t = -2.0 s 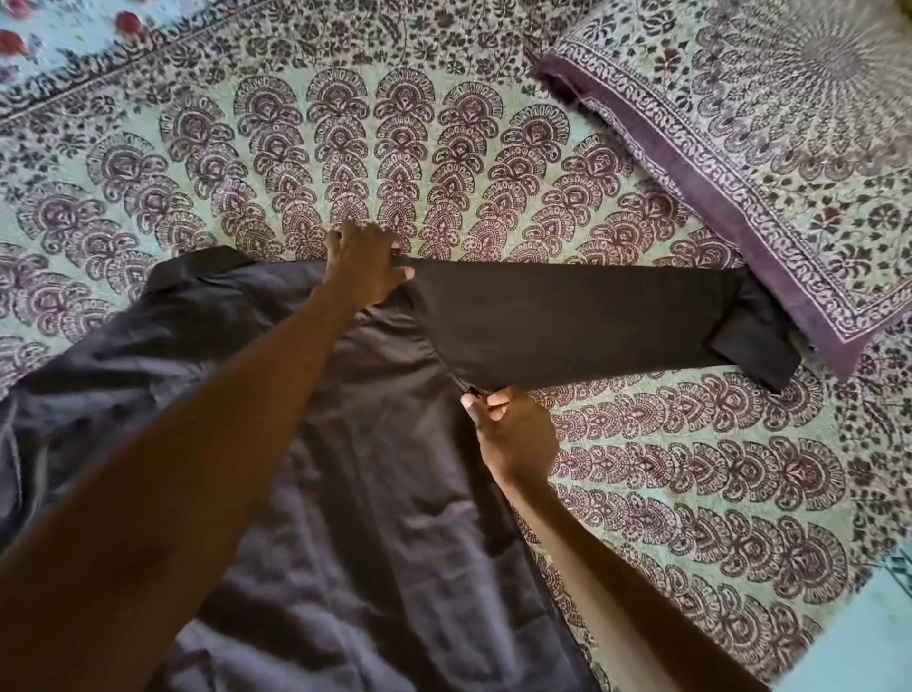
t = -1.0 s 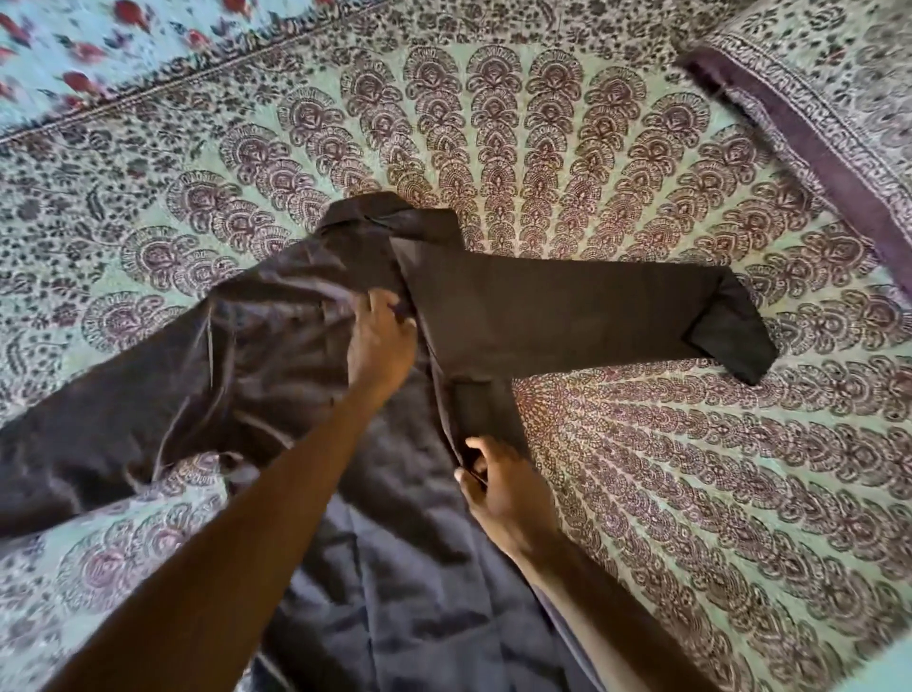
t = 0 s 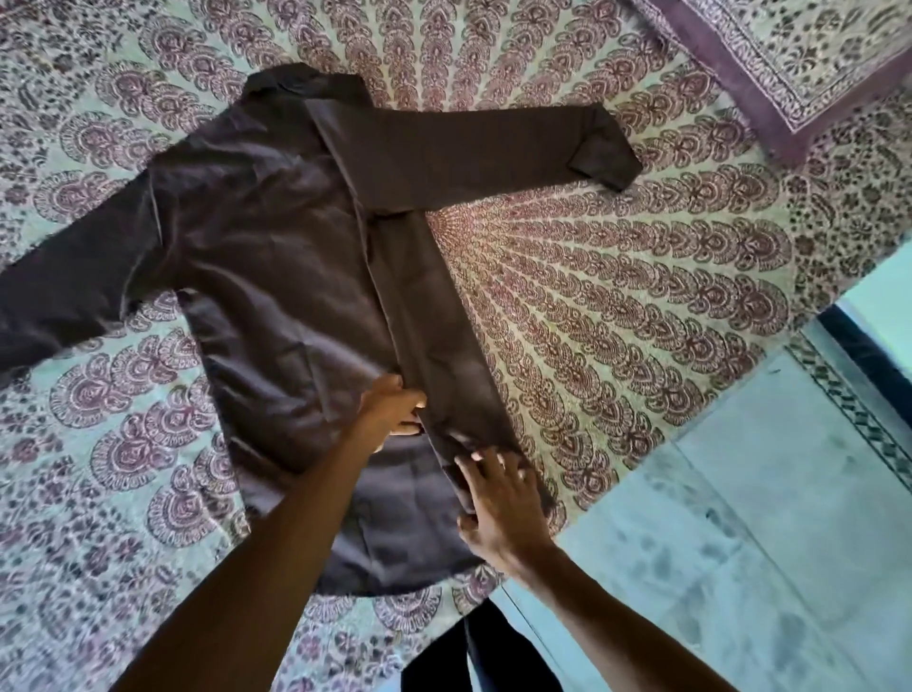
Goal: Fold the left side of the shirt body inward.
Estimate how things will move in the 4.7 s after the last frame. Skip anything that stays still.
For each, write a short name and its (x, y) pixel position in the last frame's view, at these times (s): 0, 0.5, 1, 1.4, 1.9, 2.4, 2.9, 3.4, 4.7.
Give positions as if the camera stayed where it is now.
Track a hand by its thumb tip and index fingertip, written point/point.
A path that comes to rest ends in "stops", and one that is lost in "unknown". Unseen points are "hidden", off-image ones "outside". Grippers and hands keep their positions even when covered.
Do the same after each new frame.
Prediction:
dark brown long-sleeved shirt: (328, 328) (331, 327) (319, 319) (319, 319) (298, 276) (360, 323) (379, 360) (332, 320) (331, 303)
left hand: (423, 402)/(425, 393) (463, 487)/(458, 478) (425, 438)/(405, 440) (439, 244)/(441, 214) (418, 213)/(428, 187) (347, 155)/(340, 177) (394, 253)/(391, 249) (394, 342)/(386, 348) (309, 218)/(314, 223)
right hand: (465, 527)/(461, 462) (539, 534)/(535, 489) (549, 465)/(547, 448) (556, 249)/(565, 214) (583, 177)/(593, 145) (544, 119)/(578, 113) (503, 390)/(510, 378) (482, 484)/(485, 467) (335, 95)/(350, 114)

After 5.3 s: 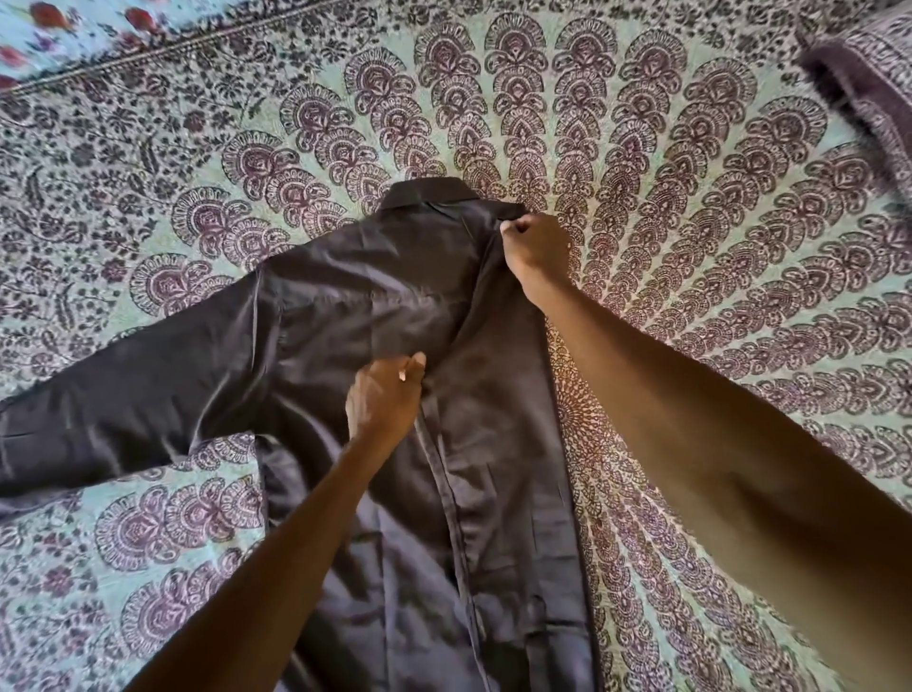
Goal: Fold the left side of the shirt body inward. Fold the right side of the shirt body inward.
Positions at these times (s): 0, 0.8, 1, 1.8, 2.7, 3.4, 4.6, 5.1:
dark brown long-sleeved shirt: (420, 457) (415, 453) (418, 448) (460, 500) (431, 552) (400, 528) (444, 496) (462, 548)
left hand: (419, 353)/(414, 383) (461, 342)/(449, 348) (436, 344)/(439, 341) (448, 465)/(419, 460) (477, 663)/(456, 655) (236, 390)/(233, 372) (416, 252)/(404, 247) (382, 545)/(392, 543)
right hand: (503, 221)/(504, 237) (508, 234)/(514, 245) (505, 237)/(516, 247) (543, 501)/(562, 486) outside (265, 497)/(286, 491) (463, 461)/(459, 470) (436, 611)/(446, 603)

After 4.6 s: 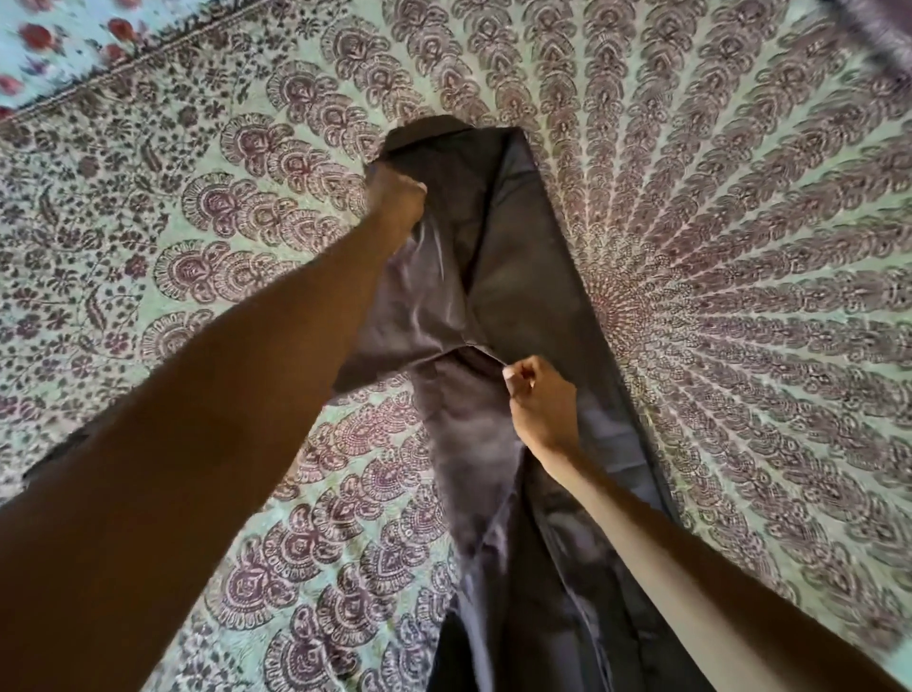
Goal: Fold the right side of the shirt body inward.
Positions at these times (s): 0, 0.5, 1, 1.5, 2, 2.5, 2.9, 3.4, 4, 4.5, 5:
dark brown long-sleeved shirt: (499, 407) (529, 447) (541, 486) (542, 509) (542, 525) (542, 519) (534, 465) (482, 451) (433, 484) (466, 561) (535, 468)
left hand: (423, 182)/(410, 185) (448, 464)/(457, 461) (499, 676)/(505, 669) outside outside (514, 656)/(499, 638) (373, 497)/(377, 487) (141, 440)/(96, 401) (132, 499)/(151, 486) (339, 628)/(374, 591) (567, 665)/(576, 665)
right hand: (511, 369)/(508, 378) (515, 519)/(523, 512) (562, 688)/(562, 676) outside outside outside (463, 511)/(467, 512) (244, 474)/(256, 490) (200, 447)/(201, 466) (379, 398)/(459, 330) (547, 530)/(558, 533)

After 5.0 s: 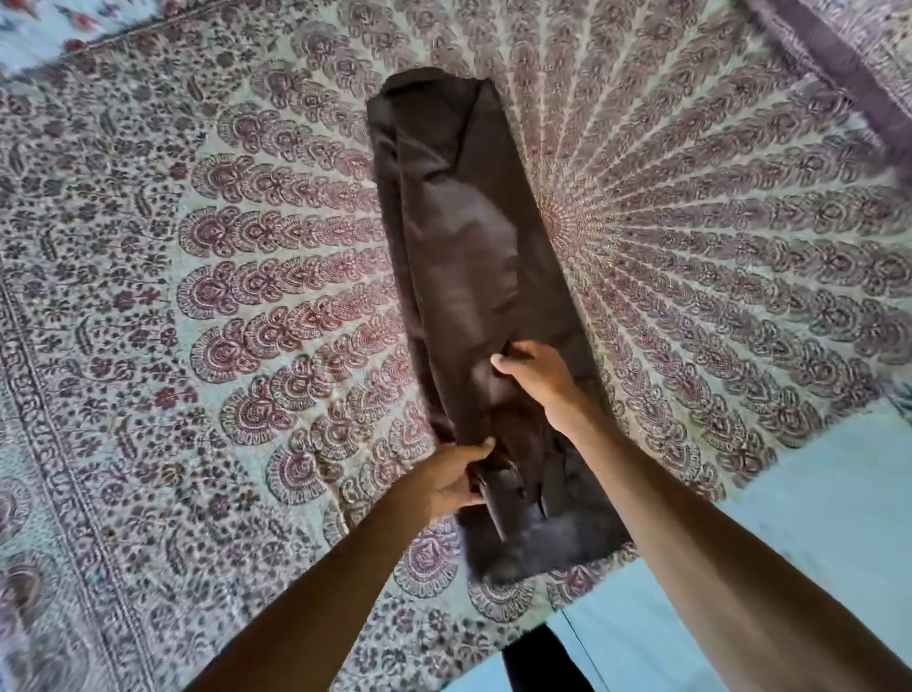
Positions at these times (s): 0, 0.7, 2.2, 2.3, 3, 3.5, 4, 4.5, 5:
dark brown long-sleeved shirt: (484, 314) (478, 308) (472, 294) (471, 293) (473, 292) (473, 296) (477, 304) stops
left hand: (499, 451)/(506, 448) (455, 383)/(445, 387) (343, 114)/(342, 90) (356, 96)/(366, 85) (347, 98)/(354, 91) (417, 140)/(384, 115) (443, 245)/(418, 214) (442, 403)/(433, 366) (429, 494)/(466, 467)
right hand: (490, 358)/(501, 367) (511, 357)/(519, 370) (443, 167)/(445, 170) (441, 163)/(445, 166) (448, 151)/(452, 139) (459, 124)/(475, 95) (463, 235)/(469, 203) (485, 396)/(490, 351) (597, 468)/(567, 434)

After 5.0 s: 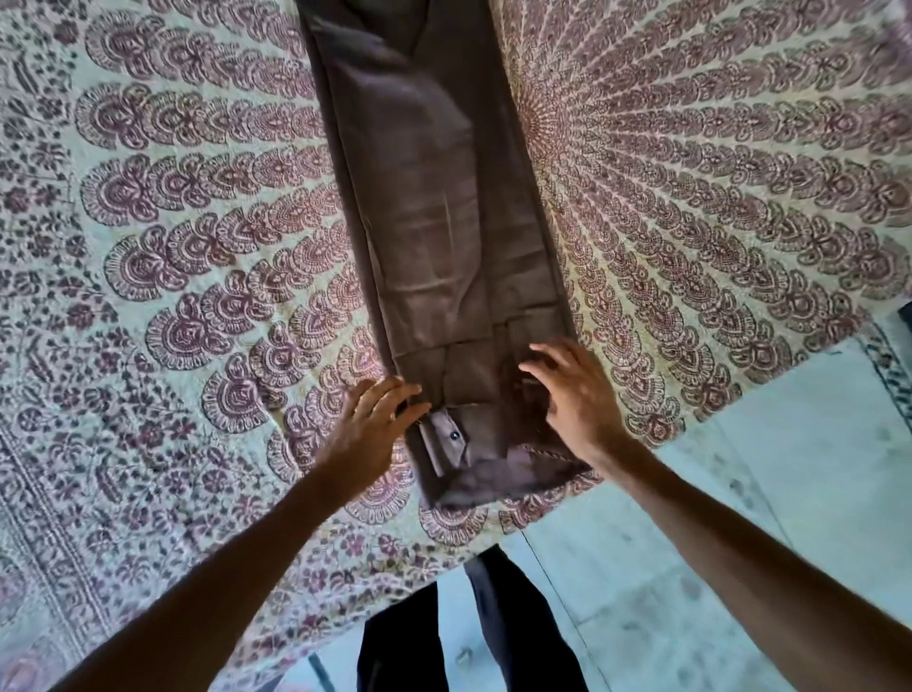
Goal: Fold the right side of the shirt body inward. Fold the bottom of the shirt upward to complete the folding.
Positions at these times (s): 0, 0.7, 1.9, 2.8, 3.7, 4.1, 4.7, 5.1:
dark brown long-sleeved shirt: (449, 221) (445, 209) (425, 139) (425, 138) (396, 21) (392, 21) (386, 1) (386, 1)
left hand: (379, 425)/(418, 398) (408, 399)/(419, 390) (360, 223)/(348, 207) (354, 197)/(364, 195) (301, 27)/(308, 48) (299, 16)/(299, 41) (400, 29)/outside (367, 43)/(339, 12)
right hand: (556, 401)/(528, 366) (574, 357)/(559, 350) (529, 189)/(527, 164) (522, 155)/(505, 158) outside/(486, 12) outside/(488, 8) (413, 17)/outside (425, 18)/outside

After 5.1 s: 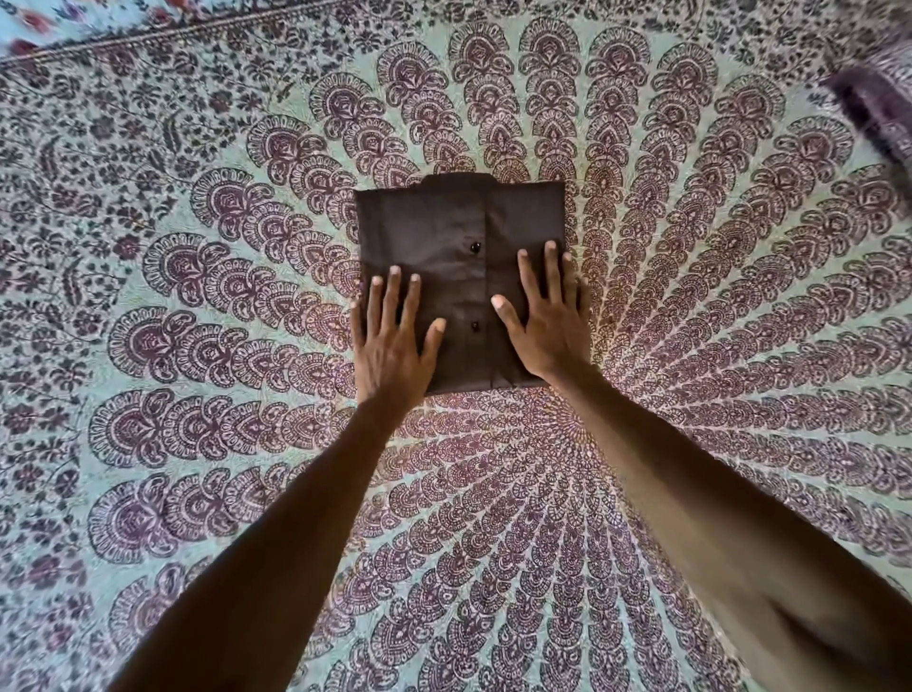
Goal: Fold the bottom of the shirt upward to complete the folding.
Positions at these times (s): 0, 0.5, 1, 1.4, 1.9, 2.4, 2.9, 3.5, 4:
dark brown long-sleeved shirt: (463, 285) (469, 288) (507, 279) (465, 371) (430, 423) (419, 527) (416, 522) (415, 518) (414, 498)
left hand: (436, 319)/(412, 279) (367, 318)/(361, 324) (414, 319)/(416, 306) (341, 381)/(386, 387) (348, 419)/(327, 430) (337, 487)/(329, 487) (314, 419)/(319, 416) (297, 451)/(288, 452) (274, 452)/(288, 458)
right hand: (502, 299)/(528, 256) (536, 285)/(564, 296) (550, 239)/(547, 215) (385, 439)/(371, 424) (509, 357)/(535, 337) (495, 522)/(506, 509) (513, 430)/(520, 435) (535, 445)/(536, 459) (535, 451)/(532, 470)

